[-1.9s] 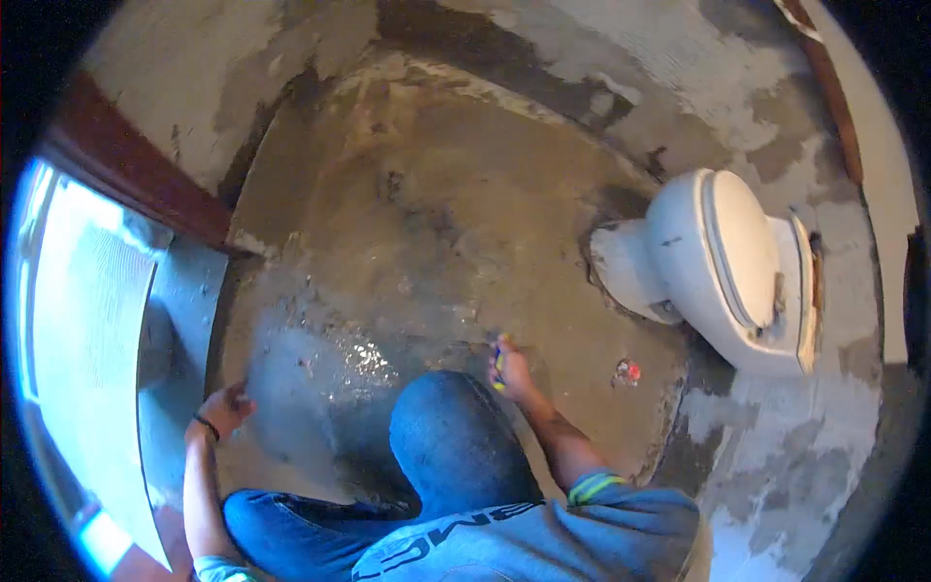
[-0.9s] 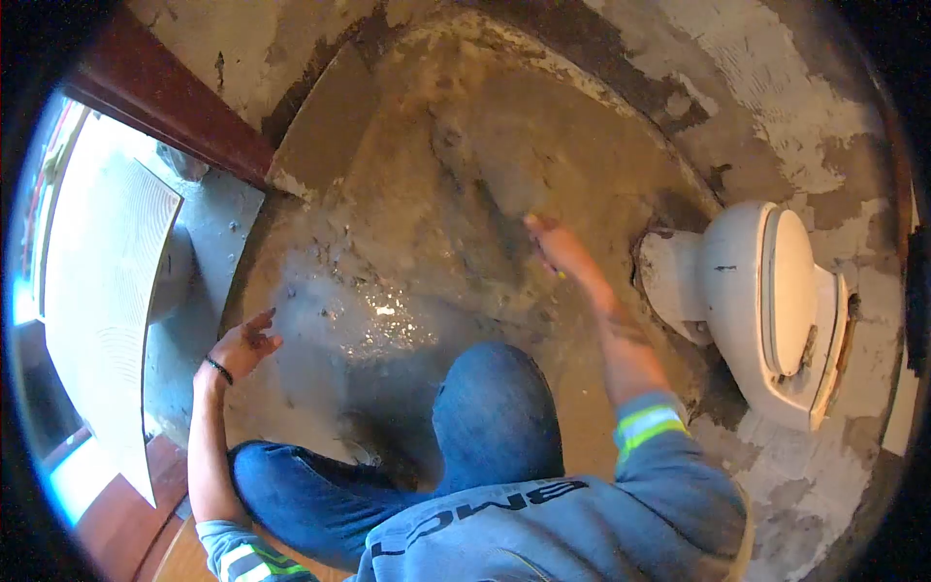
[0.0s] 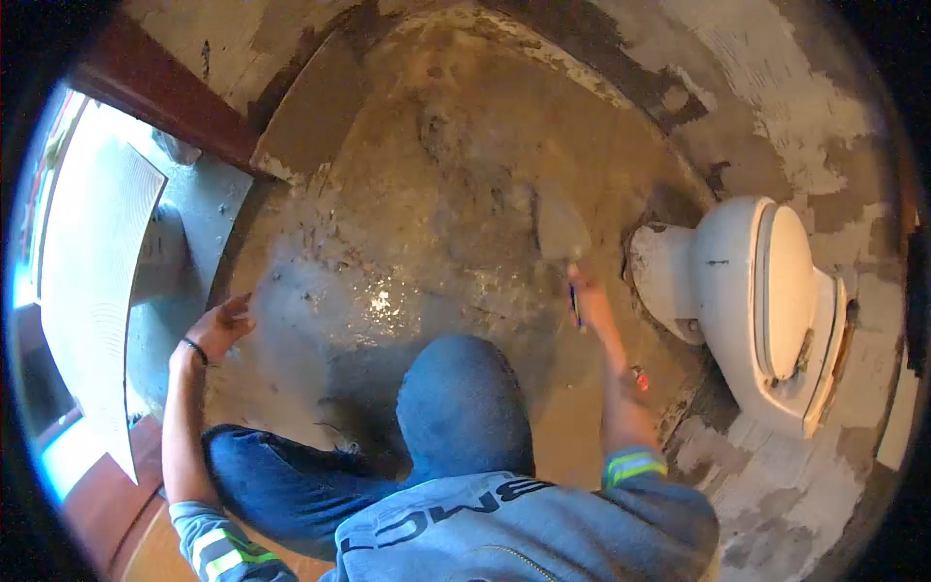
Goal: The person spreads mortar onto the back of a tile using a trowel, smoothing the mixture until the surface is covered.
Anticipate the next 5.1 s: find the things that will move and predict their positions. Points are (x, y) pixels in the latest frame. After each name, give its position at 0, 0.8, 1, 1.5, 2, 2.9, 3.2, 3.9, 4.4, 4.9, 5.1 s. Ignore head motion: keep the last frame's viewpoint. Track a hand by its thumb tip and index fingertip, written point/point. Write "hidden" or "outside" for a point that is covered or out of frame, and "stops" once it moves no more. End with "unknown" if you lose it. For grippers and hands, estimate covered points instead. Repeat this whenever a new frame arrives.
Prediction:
trowel with blue and yellow handle: (564, 247) (528, 191) (429, 157) (40, 308) (258, 221) (524, 297) (463, 215) (547, 182) hidden hidden hidden
left hand: (253, 321)/(246, 292) (201, 435)/(192, 414) (228, 541)/(222, 521) outside (245, 571)/(243, 553) (230, 342)/(227, 316) (222, 325)/(217, 291) outside outside outside outside
right hand: (568, 261)/(566, 283) (556, 220)/(539, 246) (500, 256)/(481, 318) (53, 353)/(61, 328) (253, 337)/(287, 325) (549, 268)/(533, 284) (488, 205)/(472, 221) (611, 236)/(585, 300) unknown

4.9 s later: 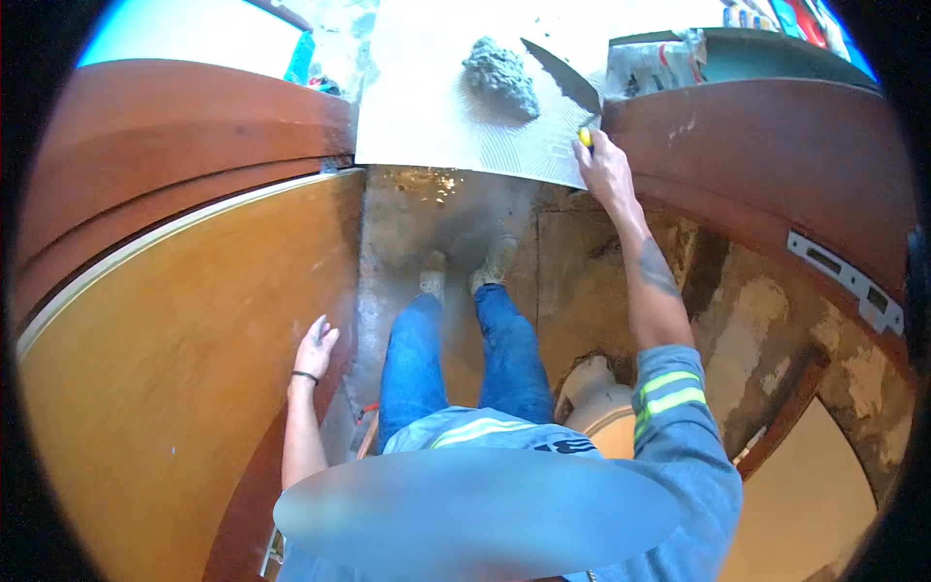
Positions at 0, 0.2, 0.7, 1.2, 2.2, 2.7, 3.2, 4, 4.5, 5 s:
trowel with blue and yellow handle: (579, 95) (571, 105) (526, 78) (562, 52) (441, 21) outside (411, 5) (387, 1) (509, 4) (568, 35)
left hand: (334, 326)/(322, 310) (346, 292)/(329, 273) (388, 133)/(355, 98) stops
right hand: (572, 135)/(582, 133) (567, 145)/(577, 146) (541, 101)/(556, 107) (568, 63)/(564, 79) (455, 22)/(455, 43) outside/(440, 13) (417, 2)/(438, 13) outside/(404, 14) (517, 8)/(533, 22) (586, 37)/(579, 56)

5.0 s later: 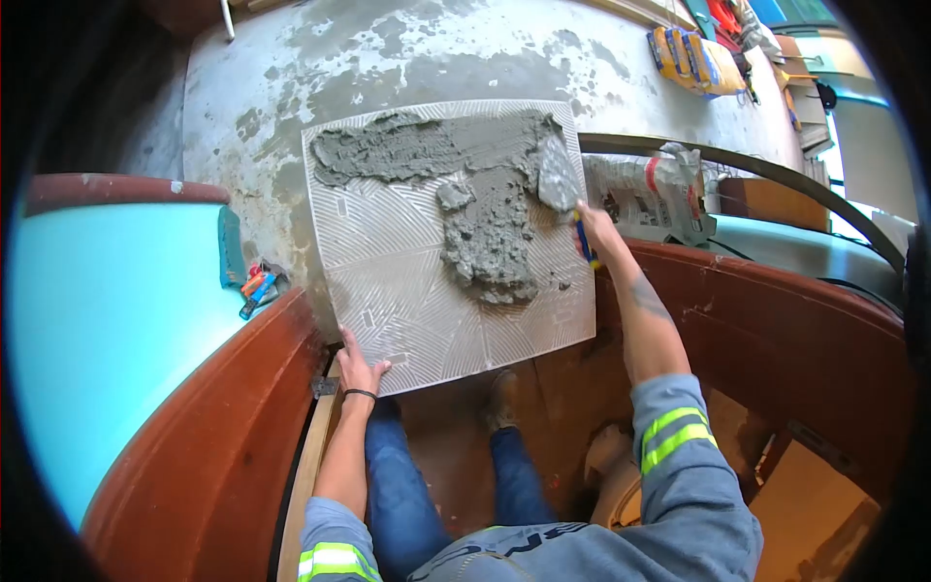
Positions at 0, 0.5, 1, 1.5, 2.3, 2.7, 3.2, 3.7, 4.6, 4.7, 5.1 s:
trowel with blue and yellow handle: (560, 192) (434, 178) (507, 217) (504, 175) (571, 155) (545, 270) (517, 340) (512, 330) (458, 386) (445, 354) (548, 290)
right hand: (583, 194)/(576, 219) (463, 182)/(456, 208) (539, 225)/(555, 223) (527, 184)/(535, 207) (584, 166)/(589, 185) (566, 281)/(557, 300) (525, 352)/(513, 378) (527, 363)/(523, 358) (476, 409)/(490, 409) (465, 384)/(481, 382) (554, 312)/(557, 317)

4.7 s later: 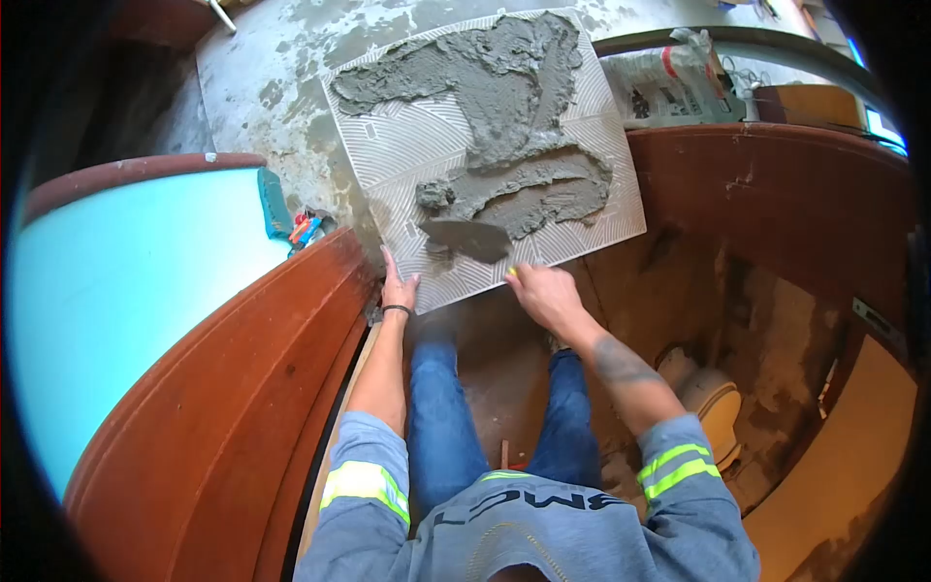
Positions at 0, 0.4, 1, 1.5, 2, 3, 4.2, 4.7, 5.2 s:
trowel with blue and yellow handle: (486, 244) (584, 176) (592, 172) (571, 170) (583, 131) (625, 257) (509, 189) (416, 149) (459, 211)
left hand: (416, 271)/(379, 241) (417, 272)/(382, 241) (416, 272)/(382, 239) (417, 273)/(382, 241) (417, 273)/(383, 242) (419, 274)/(387, 242) (417, 285)/(400, 266) stops
right hand: (509, 272)/(527, 271) (593, 195)/(599, 205) (600, 184)/(576, 192) (587, 195)/(596, 203) (588, 142)/(580, 165) (635, 280)/(620, 291) (531, 204)/(541, 217) (447, 156)/(437, 176) (493, 217)/(506, 209)

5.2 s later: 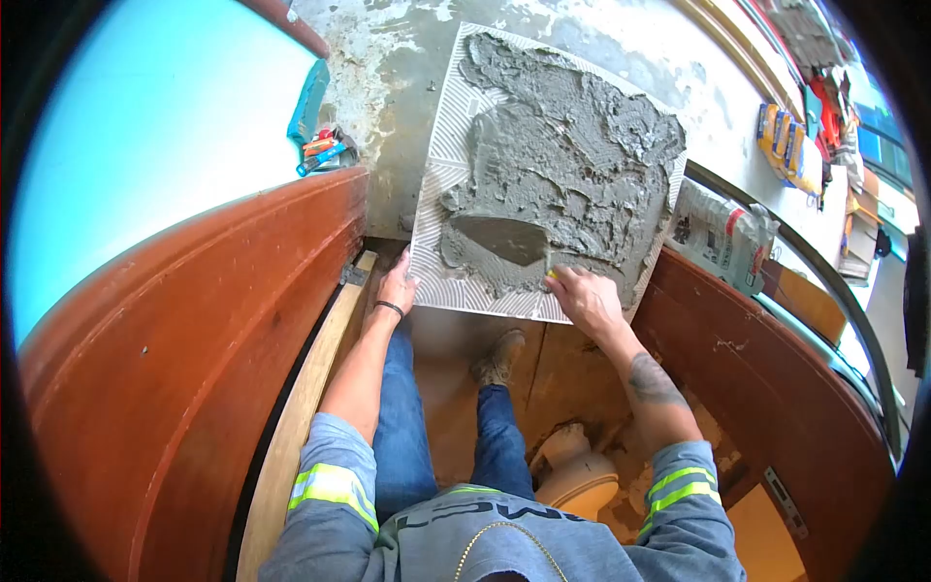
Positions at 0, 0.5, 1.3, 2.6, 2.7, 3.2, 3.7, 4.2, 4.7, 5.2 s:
trowel with blue and yellow handle: (521, 244) (535, 160) (529, 148) (498, 303) (488, 276) (517, 305) (592, 361) (581, 419) (614, 377) (590, 385)
left hand: (416, 278)/(405, 245) (417, 277)/(407, 244) (417, 279)/(407, 247) (411, 294)/(410, 278) (411, 294)/(410, 278) (410, 296)/(404, 278) (409, 298)/(398, 276) (565, 370)/(577, 353) (550, 344)/(560, 329) (555, 321)/(558, 317)
right hand: (551, 271)/(561, 267) (554, 184)/(553, 201) (572, 153)/(572, 175) (526, 317)/(537, 309) (522, 289)/(535, 280) (540, 328)/(525, 343) (596, 386)/(589, 387) (593, 418)/(587, 413) (609, 385)/(605, 385) (589, 389)/(582, 387)

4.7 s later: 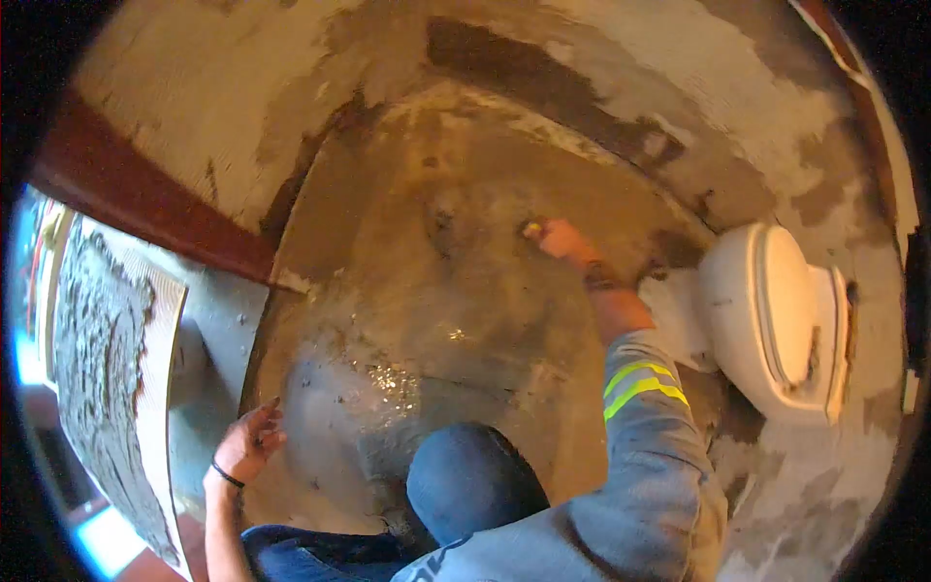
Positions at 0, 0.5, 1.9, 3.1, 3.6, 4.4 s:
trowel with blue and yellow handle: (516, 223) (510, 288) (562, 263) (67, 463) (111, 376) (116, 372)
left hand: (281, 437)/(273, 401) (290, 391)/(302, 373) outside/(234, 567) (195, 554)/(190, 546) (193, 560)/(184, 546) (194, 563)/(186, 551)
right hand: (530, 236)/(536, 242) (519, 293)/(516, 305) (591, 272)/(579, 303) unknown

